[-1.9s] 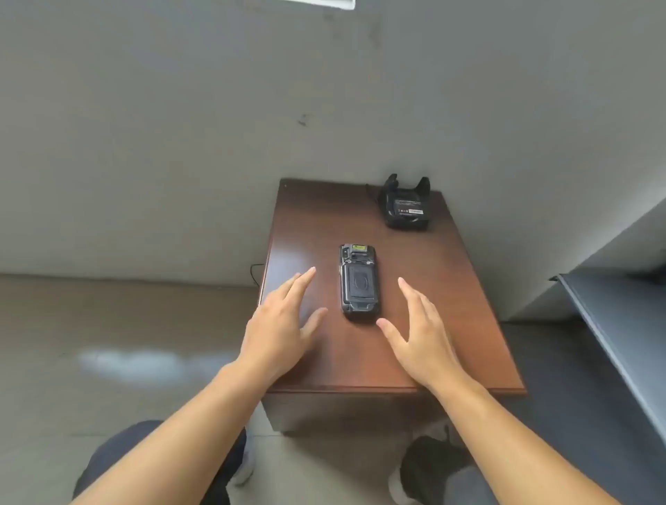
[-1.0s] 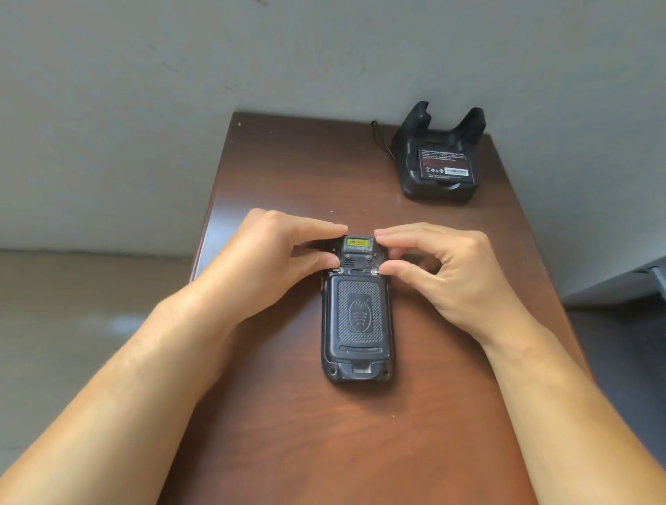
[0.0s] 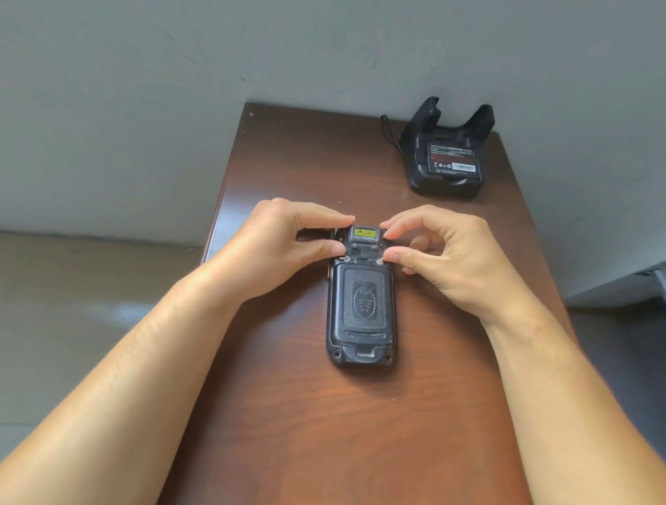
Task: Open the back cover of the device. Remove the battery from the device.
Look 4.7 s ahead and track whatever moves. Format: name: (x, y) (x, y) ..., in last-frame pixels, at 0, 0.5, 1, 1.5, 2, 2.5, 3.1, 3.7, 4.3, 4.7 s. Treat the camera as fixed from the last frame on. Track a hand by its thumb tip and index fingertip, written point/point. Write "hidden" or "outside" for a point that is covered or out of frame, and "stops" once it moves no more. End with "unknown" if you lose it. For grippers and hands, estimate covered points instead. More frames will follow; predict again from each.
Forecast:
black textured back cover: (363, 304) (363, 304) (363, 304) (363, 304) (363, 304) (360, 302) (363, 301) (448, 315) (461, 335) (447, 337)
left hand: (340, 248)/(351, 216) (339, 253)/(349, 216) (337, 253)/(343, 218) (334, 244)/(340, 220) (338, 233)/(342, 226) (335, 230)/(347, 222) stops
right hand: (387, 256)/(391, 241) (384, 254)/(389, 240) (381, 235)/(384, 236) (335, 250)/(357, 227) (341, 246)/(354, 227) (355, 261)/(367, 247) (363, 260)/(369, 248) (443, 277)/(431, 275) (449, 303)/(448, 292) (348, 339)/(347, 262)

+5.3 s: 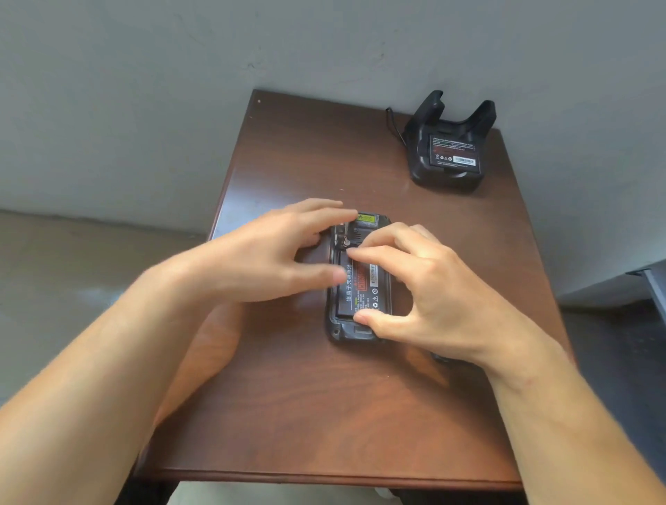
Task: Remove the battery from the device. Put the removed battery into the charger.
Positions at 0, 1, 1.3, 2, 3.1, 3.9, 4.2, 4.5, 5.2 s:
black battery with white heading and red label: (361, 284) (361, 285) (362, 282) (368, 269) (459, 252) stops
left hand: (351, 274)/(358, 210) (348, 317)/(355, 217) (347, 320)/(353, 231) (356, 284)/(360, 247) (444, 233)/(444, 238) (449, 272)/(436, 249) (455, 214)/(459, 140) (436, 178)/(440, 124) (439, 173)/(456, 84)
right hand: (359, 317)/(352, 254) (385, 311)/(389, 264) (388, 304)/(394, 257) (390, 272)/(380, 258) (463, 274)/(463, 208) (459, 272)/(460, 223) (474, 199)/(487, 148) (451, 166)/(455, 131) (452, 162)/(452, 139)

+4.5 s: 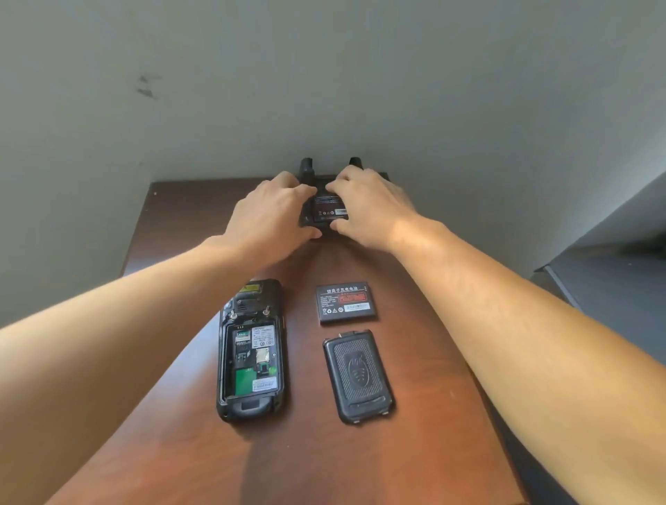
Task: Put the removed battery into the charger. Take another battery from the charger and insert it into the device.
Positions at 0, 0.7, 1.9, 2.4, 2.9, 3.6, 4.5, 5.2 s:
black battery with fine print and red label: (330, 208) (329, 205) (329, 203) (246, 298) (202, 350) (229, 379) (230, 369) (240, 356)
left hand: (320, 232)/(313, 184) (321, 227)/(314, 152) (315, 242)/(305, 155) (240, 327)/(234, 265) (216, 387)/(151, 306) (208, 416)/(174, 321) (221, 397)/(221, 353) (228, 390)/(223, 346)
right hand: (330, 218)/(329, 187) (335, 213)/(333, 193) (334, 218)/(329, 178) (253, 320)/(242, 263) (261, 360)/(274, 327) (260, 366)/(261, 373) (238, 382)/(238, 361) (251, 381)/(265, 337)

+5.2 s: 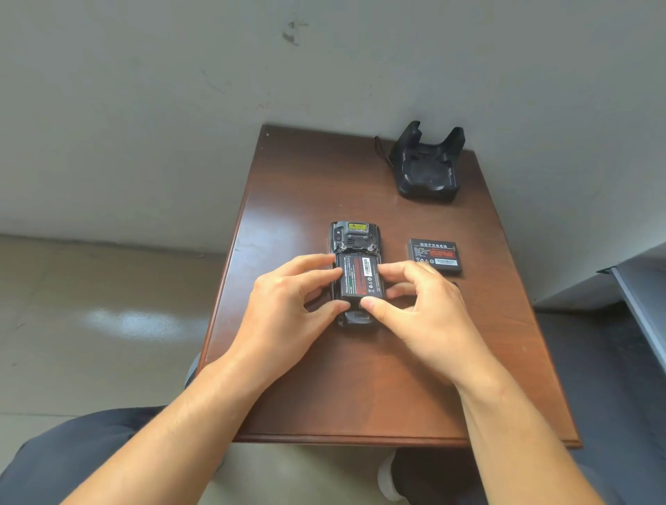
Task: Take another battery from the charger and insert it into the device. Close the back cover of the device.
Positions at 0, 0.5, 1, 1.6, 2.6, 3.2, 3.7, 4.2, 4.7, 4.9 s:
black textured back cover: (453, 310) (453, 310) (453, 310) (453, 310) (378, 272) (364, 276) (361, 276) (359, 280) stops
left hand: (343, 304)/(341, 270) (341, 305)/(345, 273) (343, 300)/(342, 275) (344, 301)/(343, 282) (358, 332)/(341, 275) (359, 332)/(347, 274) (361, 330)/(350, 265) (362, 329)/(343, 274) (350, 260)/(352, 248) (353, 258)/(353, 247)
right hand: (362, 301)/(375, 269) (364, 303)/(374, 262) (369, 294)/(374, 262) (445, 276)/(444, 254) (394, 248)/(388, 233) (375, 250)/(366, 234) (367, 248)/(361, 231) (360, 259)/(365, 228) (361, 261)/(371, 244) (361, 260)/(373, 245)

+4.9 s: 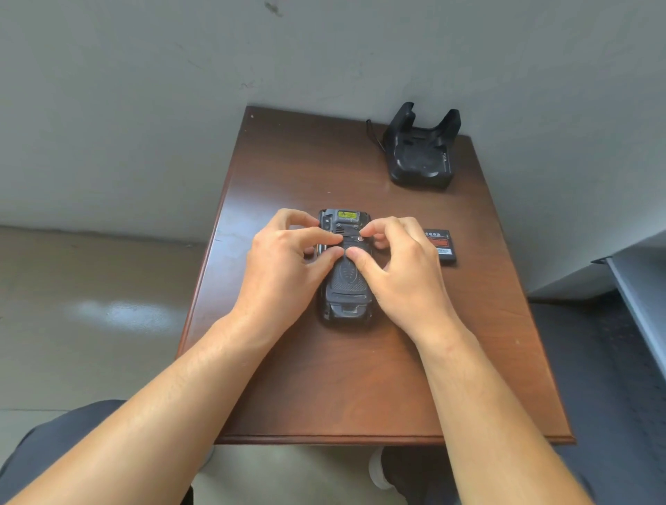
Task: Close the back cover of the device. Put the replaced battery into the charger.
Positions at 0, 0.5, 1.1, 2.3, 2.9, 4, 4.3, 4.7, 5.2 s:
black battery with white heading and red label: (436, 246) (436, 246) (436, 246) (436, 246) (430, 241) (451, 120) (450, 128) (439, 133) (432, 140)
left hand: (341, 248)/(341, 236) (342, 248)/(341, 237) (342, 250)/(335, 233) (339, 250)/(327, 240) (341, 255)/(329, 244) (419, 190)/(415, 90) (414, 187)/(417, 94) (411, 188)/(416, 96) (410, 188)/(413, 99)
right hand: (349, 250)/(363, 234) (350, 249)/(366, 239) (350, 248)/(366, 238) (389, 245)/(403, 204) (422, 259)/(409, 224) (437, 160)/(433, 132) (435, 162)/(430, 137) (430, 165)/(430, 149) (424, 171)/(425, 145)

